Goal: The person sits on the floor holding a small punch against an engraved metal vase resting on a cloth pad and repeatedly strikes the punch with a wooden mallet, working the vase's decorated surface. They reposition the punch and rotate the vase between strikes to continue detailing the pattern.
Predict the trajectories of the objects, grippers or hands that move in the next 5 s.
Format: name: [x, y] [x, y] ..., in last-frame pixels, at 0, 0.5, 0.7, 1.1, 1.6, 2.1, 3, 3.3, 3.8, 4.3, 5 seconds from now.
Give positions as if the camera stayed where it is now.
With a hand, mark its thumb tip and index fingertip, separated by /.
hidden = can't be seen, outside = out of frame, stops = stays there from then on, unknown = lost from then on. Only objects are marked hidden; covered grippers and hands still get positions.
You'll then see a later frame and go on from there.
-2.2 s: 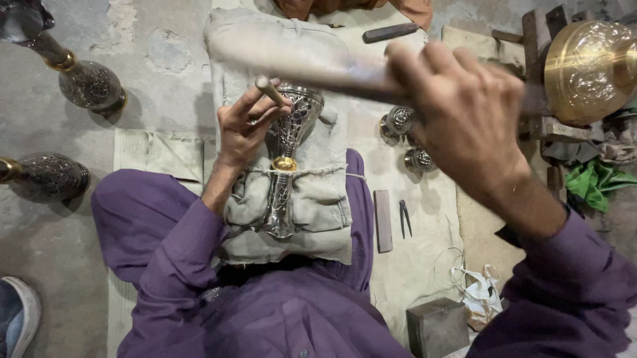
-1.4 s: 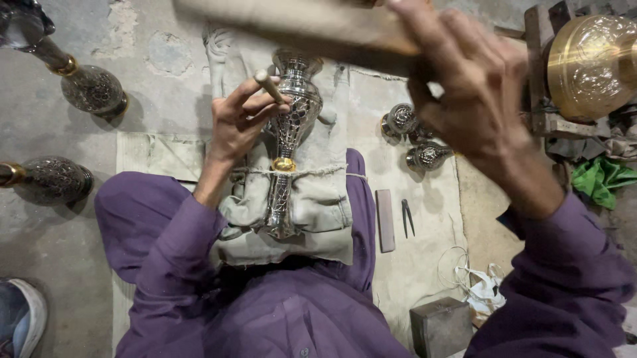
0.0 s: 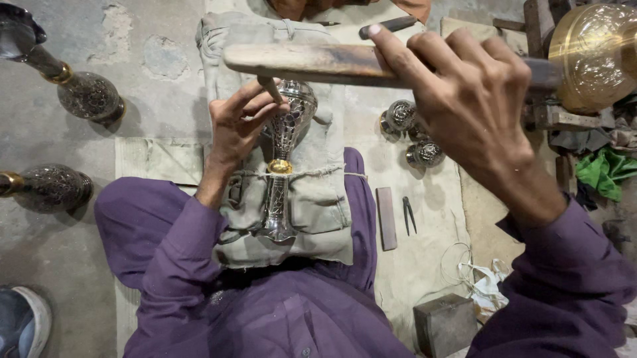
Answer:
left hand: [281, 108]/[273, 78] [282, 109]/[275, 78] [280, 107]/[276, 79] [280, 106]/[278, 75] [281, 104]/[279, 71] [281, 103]/[279, 71] [285, 102]/[296, 74] [283, 102]/[290, 72] [288, 96]/[296, 62] [287, 99]/[282, 65] [286, 99]/[283, 68]
right hand: [408, 62]/[386, 32] [413, 60]/[389, 31] [409, 61]/[399, 37] [415, 62]/[405, 26] [418, 63]/[407, 27] [422, 74]/[410, 43] [424, 96]/[430, 45] [426, 85]/[435, 47] [430, 106]/[411, 56] [411, 87]/[401, 50] [409, 75]/[383, 30]

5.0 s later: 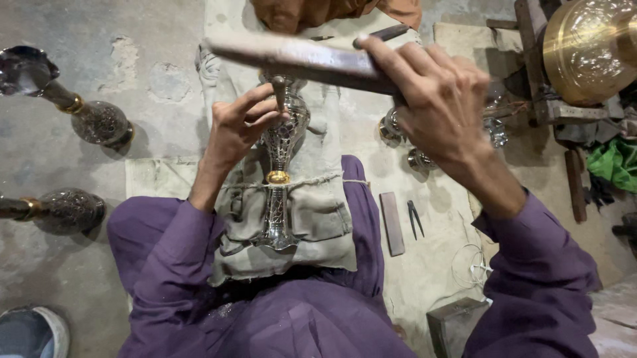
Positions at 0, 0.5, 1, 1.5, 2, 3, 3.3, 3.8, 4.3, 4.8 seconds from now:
left hand: [284, 113]/[279, 84] [282, 115]/[280, 85] [282, 115]/[279, 86] [285, 117]/[286, 82] [285, 111]/[291, 80] [285, 111]/[292, 76] [289, 105]/[292, 69] [288, 108]/[281, 75] [290, 107]/[286, 74] [291, 109]/[288, 74]
right hand: [401, 82]/[369, 41] [387, 79]/[368, 49] [388, 86]/[370, 56] [394, 95]/[377, 56] [396, 113]/[378, 68] [397, 79]/[391, 37] [409, 103]/[392, 47] [396, 90]/[390, 43] [394, 82]/[382, 29] [394, 83]/[390, 37]

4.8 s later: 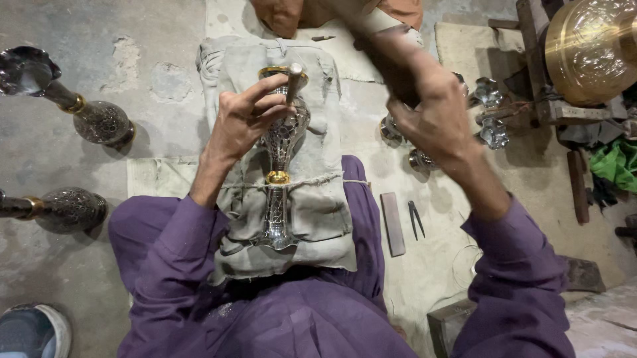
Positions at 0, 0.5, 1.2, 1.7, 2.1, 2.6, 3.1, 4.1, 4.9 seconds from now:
left hand: [291, 109]/[288, 74] [290, 108]/[291, 76] [289, 111]/[295, 77] [288, 108]/[298, 74] [290, 108]/[301, 74] [290, 105]/[299, 67] [292, 101]/[294, 69] [291, 104]/[283, 66] [291, 104]/[286, 69]
right hand: [394, 84]/[390, 37] [400, 86]/[398, 42] [404, 82]/[402, 47] [407, 93]/[402, 51] [395, 102]/[387, 62] [395, 93]/[384, 41] [403, 110]/[384, 70] [409, 75]/[403, 34] [409, 81]/[399, 35]

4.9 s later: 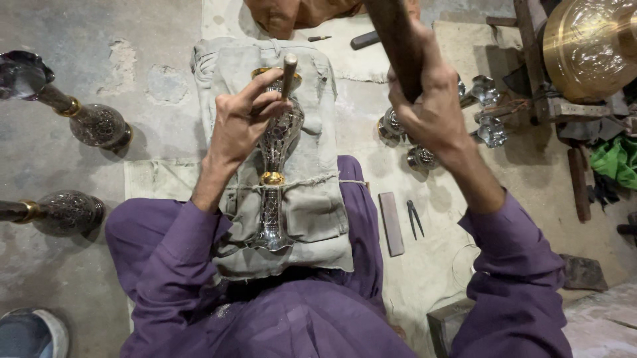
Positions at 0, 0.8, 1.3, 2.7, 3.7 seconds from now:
left hand: [288, 105]/[282, 70] [289, 105]/[288, 70] [289, 103]/[289, 67] [193, 148]/[165, 114] [291, 127]/[318, 107]
right hand: [406, 80]/[394, 34] [406, 84]/[395, 46] [403, 90]/[394, 47] [366, 192]/[378, 167] [373, 161]/[382, 136]

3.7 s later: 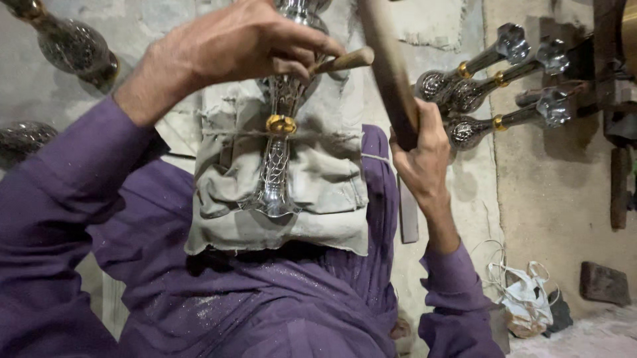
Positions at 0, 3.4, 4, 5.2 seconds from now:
right hand: [396, 132]/[412, 102] [420, 120]/[433, 95] [351, 161]/[369, 144] [394, 115]/[405, 81]

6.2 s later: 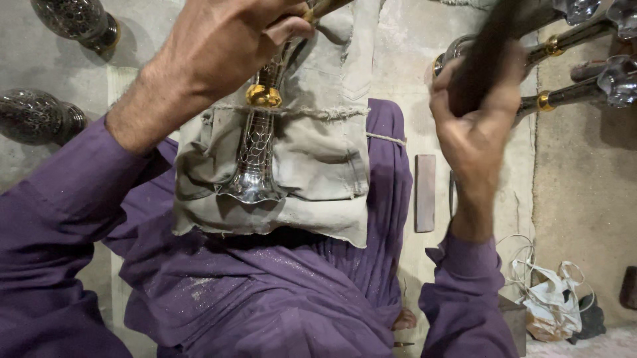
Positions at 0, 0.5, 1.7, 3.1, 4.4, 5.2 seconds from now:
left hand: [307, 33]/[299, 20] [311, 32]/[311, 8] [313, 37]/outside [302, 28]/outside [310, 19]/outside [304, 23]/outside
right hand: [448, 83]/[467, 47] [439, 83]/[456, 48] [425, 91]/[447, 66] [326, 157]/[349, 132] [439, 71]/[478, 8] [520, 23]/outside

